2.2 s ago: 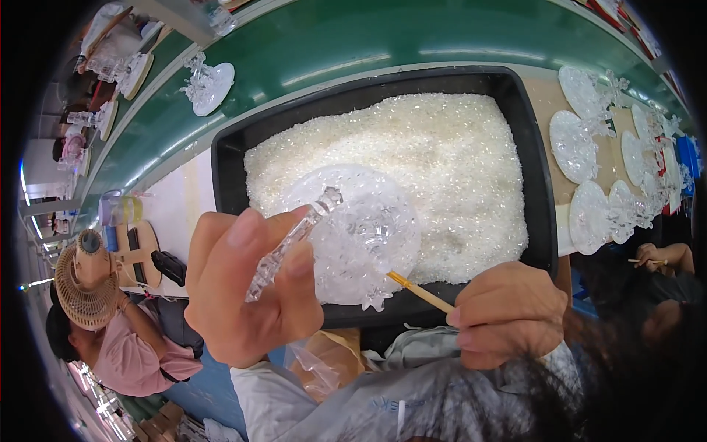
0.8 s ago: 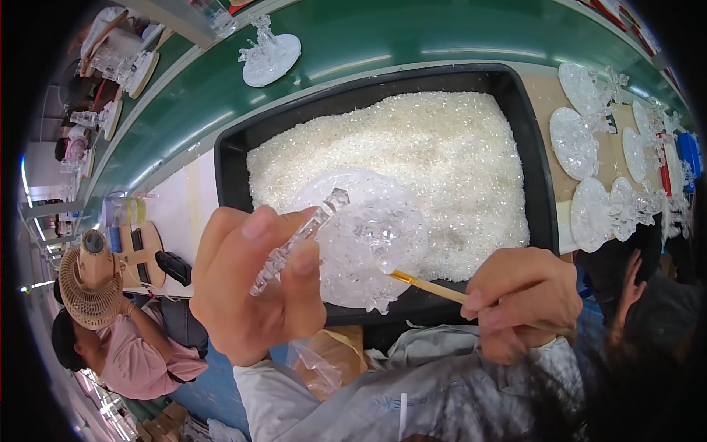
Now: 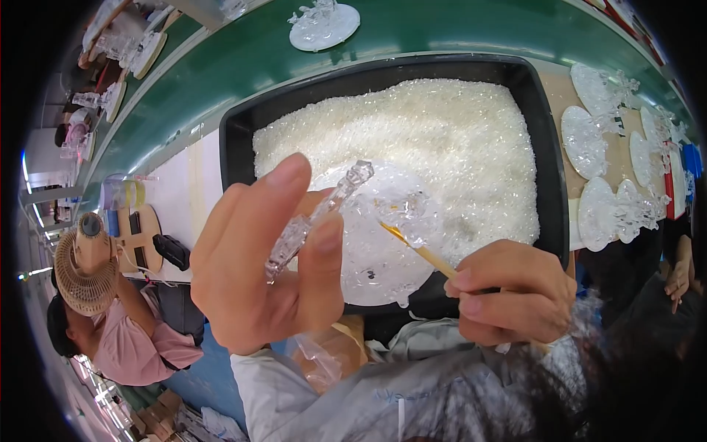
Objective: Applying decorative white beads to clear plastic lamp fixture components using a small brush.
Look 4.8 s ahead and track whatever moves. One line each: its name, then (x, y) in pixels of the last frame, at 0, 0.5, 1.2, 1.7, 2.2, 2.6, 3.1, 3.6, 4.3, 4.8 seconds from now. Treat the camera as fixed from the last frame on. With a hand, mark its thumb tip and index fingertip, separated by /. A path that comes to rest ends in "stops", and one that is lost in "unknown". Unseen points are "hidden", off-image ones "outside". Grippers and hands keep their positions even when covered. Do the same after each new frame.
small wooden brush: (433, 260) (434, 253) (450, 262) (416, 319) (400, 304) (377, 304) (587, 277) (550, 268) (564, 263) (537, 238)
clear plastic ornament with round base: (370, 230) (377, 230) (378, 233) (361, 227) (362, 215) (359, 220) (337, 53) outside stops
clear plastic ornament with round base: (324, 25) (324, 25) (324, 25) (324, 25) (324, 25) (324, 25) (324, 25) (324, 25) outside (306, 222)
left hand: (320, 209)/(288, 167) (312, 203)/(266, 133) (323, 202)/(293, 155) (293, 163)/(256, 110) (306, 169)/(274, 115) (297, 150)/(267, 98) outside outside outside (258, 212)/(247, 230)
right hand: (458, 297)/(467, 299) (454, 290)/(461, 289) (492, 297)/(498, 302) (442, 359)/(456, 353) (434, 346)/(436, 342) (406, 345)/(402, 337) (615, 292)/(618, 281) (543, 262)/(548, 258) (559, 257)/(559, 252) (508, 225)/(506, 211)

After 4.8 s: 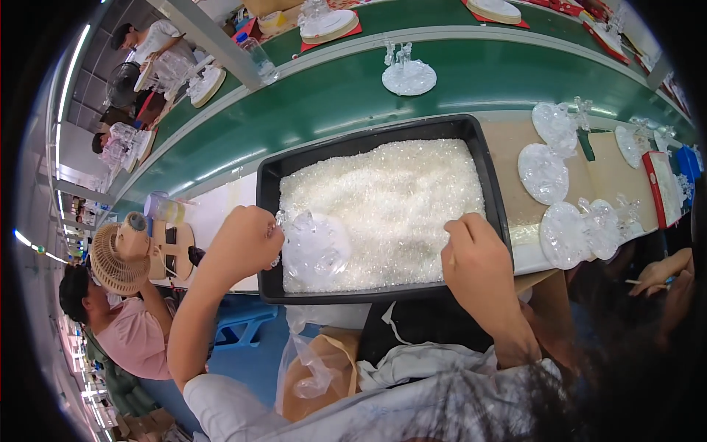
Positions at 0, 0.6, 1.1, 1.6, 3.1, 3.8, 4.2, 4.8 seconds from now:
small wooden brush: (471, 244) (439, 225) (436, 201) (422, 236) (422, 270) (372, 262) (402, 276) (420, 265)
clear plastic ornament with round base: (312, 246) (327, 241) (346, 231) (342, 228) (342, 242) (361, 250) (361, 246) (352, 244)
left hand: (278, 229)/(268, 242) (297, 220)/(287, 233) (327, 212)/(312, 215) (314, 220)/(332, 190) (301, 240)/(298, 237) (329, 261)/(311, 250) (336, 258)/(317, 245) (320, 231)/(313, 219)
right hand: (458, 243)/(453, 231) (437, 253)/(429, 238) (437, 230)/(433, 214) (431, 261)/(423, 248) (423, 268)/(411, 266) (398, 269)/(388, 267) (394, 273)/(384, 273) (419, 265)/(407, 262)

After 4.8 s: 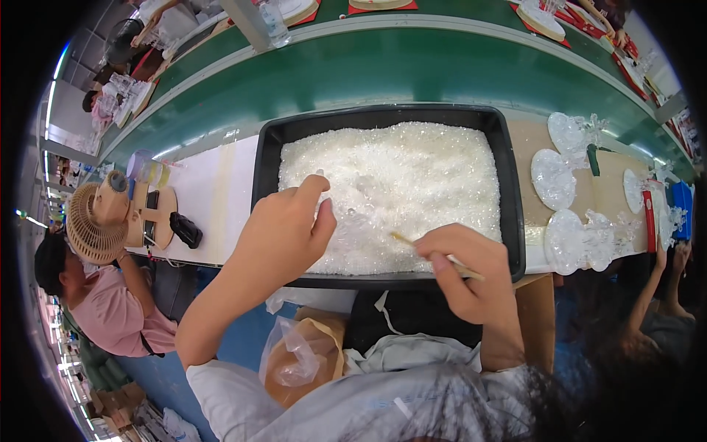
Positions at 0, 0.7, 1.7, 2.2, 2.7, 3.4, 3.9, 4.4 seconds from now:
small wooden brush: (440, 255) (483, 258) hidden hidden hidden hidden (507, 158) (509, 184)
clear plastic ornament with round base: (349, 224) (343, 196) (359, 161) (356, 159) (353, 158) (335, 139) (336, 140) (346, 162)
left hand: (330, 207)/(322, 193) (297, 210)/(283, 163) (319, 206)/(330, 188) (317, 211)/(331, 194) (283, 183)/(293, 166) (268, 166)/(265, 143) (268, 168)/(263, 144) (266, 174)/(260, 151)
right hand: (439, 256)/(427, 251) (481, 255)/(473, 246) (435, 164)/(405, 119) (432, 187)/(383, 141) (461, 161)/(440, 88) (450, 169)/(415, 111) (481, 158)/(474, 78) (463, 172)/(430, 95)

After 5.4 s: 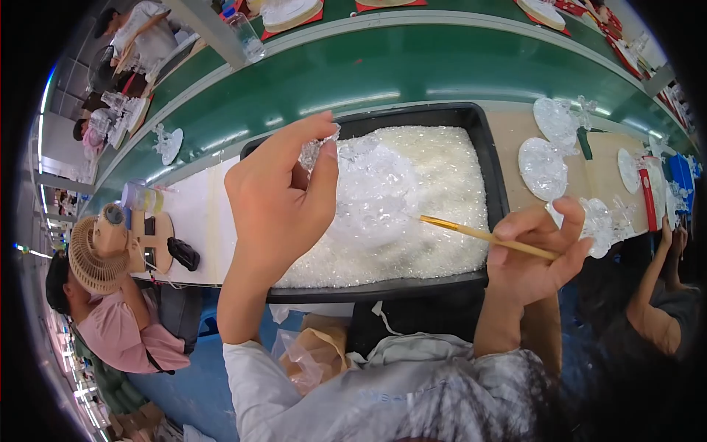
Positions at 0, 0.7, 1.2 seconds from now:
small wooden brush: (488, 236) (406, 273) (400, 262)
clear plastic ornament with round base: (367, 194) (342, 190) (359, 176)
left hand: (325, 148)/(327, 134) (302, 176)/(312, 161) (317, 201)/(330, 180)
right hand: (590, 243)/(554, 204) (406, 314)/(408, 304) (399, 282)/(408, 270)

